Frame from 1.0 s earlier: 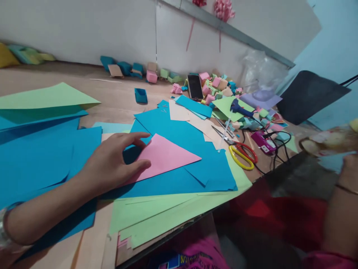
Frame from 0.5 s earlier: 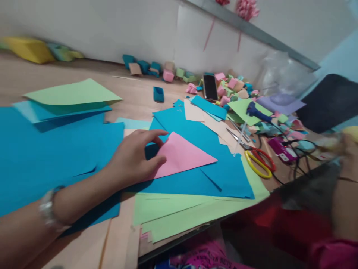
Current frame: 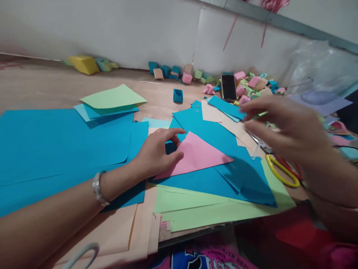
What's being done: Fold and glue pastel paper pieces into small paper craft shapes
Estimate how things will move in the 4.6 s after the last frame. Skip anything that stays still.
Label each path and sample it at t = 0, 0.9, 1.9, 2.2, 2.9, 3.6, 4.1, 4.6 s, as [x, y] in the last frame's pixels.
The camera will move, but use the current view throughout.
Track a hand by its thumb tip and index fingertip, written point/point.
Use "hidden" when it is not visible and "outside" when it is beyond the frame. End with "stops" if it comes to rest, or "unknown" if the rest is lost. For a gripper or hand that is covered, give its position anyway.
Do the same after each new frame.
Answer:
pink square paper sheet: [197, 155] [200, 139] [203, 116] [191, 116] [190, 130] [197, 139] [186, 127] [193, 124]
left hand: [182, 151]/[186, 134] [185, 144]/[181, 128] [180, 140]/[178, 142] [180, 137]/[173, 142] [177, 133]/[173, 137] [167, 137]/[174, 137] [162, 131]/[167, 124] unknown
right hand: [244, 120]/[241, 111] [211, 127]/[213, 130] [221, 130]/[222, 122] [209, 132]/[210, 130] [207, 138]/[204, 128] [215, 132]/[214, 132] [210, 136]/[209, 108] [215, 128]/[216, 124]

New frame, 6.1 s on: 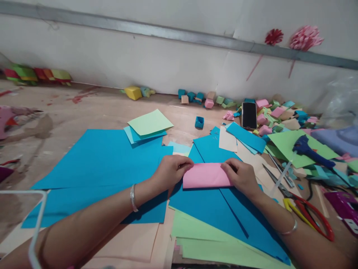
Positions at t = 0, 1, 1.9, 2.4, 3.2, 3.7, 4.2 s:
pink square paper sheet: [207, 176] [211, 176] [219, 176] [217, 177] [215, 178] stops
left hand: [192, 166]/[195, 168] [197, 172]/[195, 175] [216, 192]/[222, 170] [216, 195]/[220, 171] [215, 180]/[222, 175] stops
right hand: [224, 164]/[225, 170] [220, 166]/[223, 170] [228, 166]/[227, 169] [232, 201]/[220, 186] [232, 199]/[219, 186] [213, 203]/[203, 191] [193, 204]/[182, 192]

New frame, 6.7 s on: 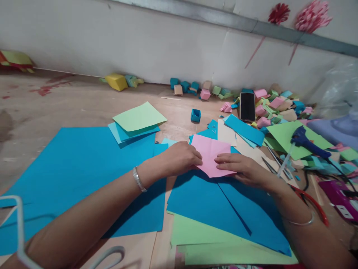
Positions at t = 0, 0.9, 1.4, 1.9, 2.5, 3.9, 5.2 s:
pink square paper sheet: [211, 156] [212, 165] [213, 161] [215, 159] [216, 161] [214, 166] [219, 165]
left hand: [200, 166]/[201, 168] [205, 165]/[202, 149] [202, 161]/[199, 156] [201, 153]/[200, 159] [202, 154]/[200, 160] [205, 163]/[208, 167] [210, 175]/[216, 167]
right hand: [228, 171]/[216, 170] [228, 163]/[236, 169] [230, 157]/[233, 161] [233, 152]/[237, 149] [236, 148]/[236, 145] [225, 154]/[227, 156] [250, 182]/[241, 173]

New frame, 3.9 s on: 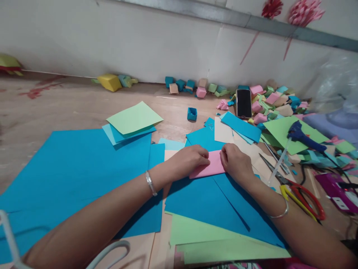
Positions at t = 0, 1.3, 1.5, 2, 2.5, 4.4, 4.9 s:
left hand: [202, 162]/[206, 166] [208, 174]/[214, 165] [207, 173]/[212, 165] [206, 163]/[216, 162] [205, 164]/[216, 163] [204, 160]/[219, 159] [197, 146]/[206, 140]
right hand: [223, 151]/[224, 153] [248, 178]/[239, 170] [233, 182]/[219, 169] [219, 186]/[210, 177] [212, 188]/[205, 180] outside [220, 154]/[210, 146]

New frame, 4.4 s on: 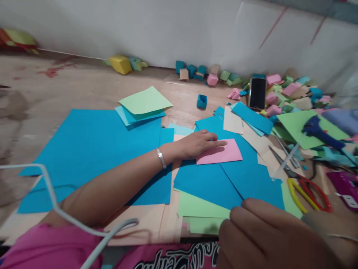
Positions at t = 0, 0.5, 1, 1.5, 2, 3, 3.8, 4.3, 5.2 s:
pink square paper sheet: [220, 152] [220, 149] [224, 136] [223, 136] [220, 148] hidden [211, 176] [236, 268] hidden
left hand: [213, 147]/[227, 147] [207, 133]/[216, 128] [201, 119]/[207, 118] [214, 157]/[215, 147] [209, 148]/[215, 145] [197, 119]/[202, 117] [182, 106]/[182, 102] [165, 98]/[166, 93] [159, 153]/[156, 133]
right hand: [200, 242]/[233, 262] [229, 141]/[219, 133] [255, 136]/[247, 135] [233, 161]/[220, 157] [240, 154]/[226, 144] unknown

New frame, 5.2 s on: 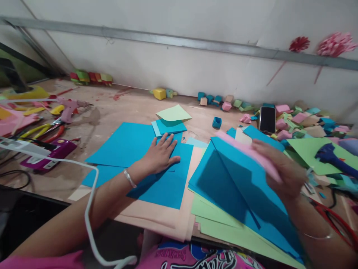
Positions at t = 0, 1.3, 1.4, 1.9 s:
left hand: [180, 157]/[179, 142] [207, 178]/[205, 182] [207, 178]/[205, 182] [208, 175]/[207, 178]

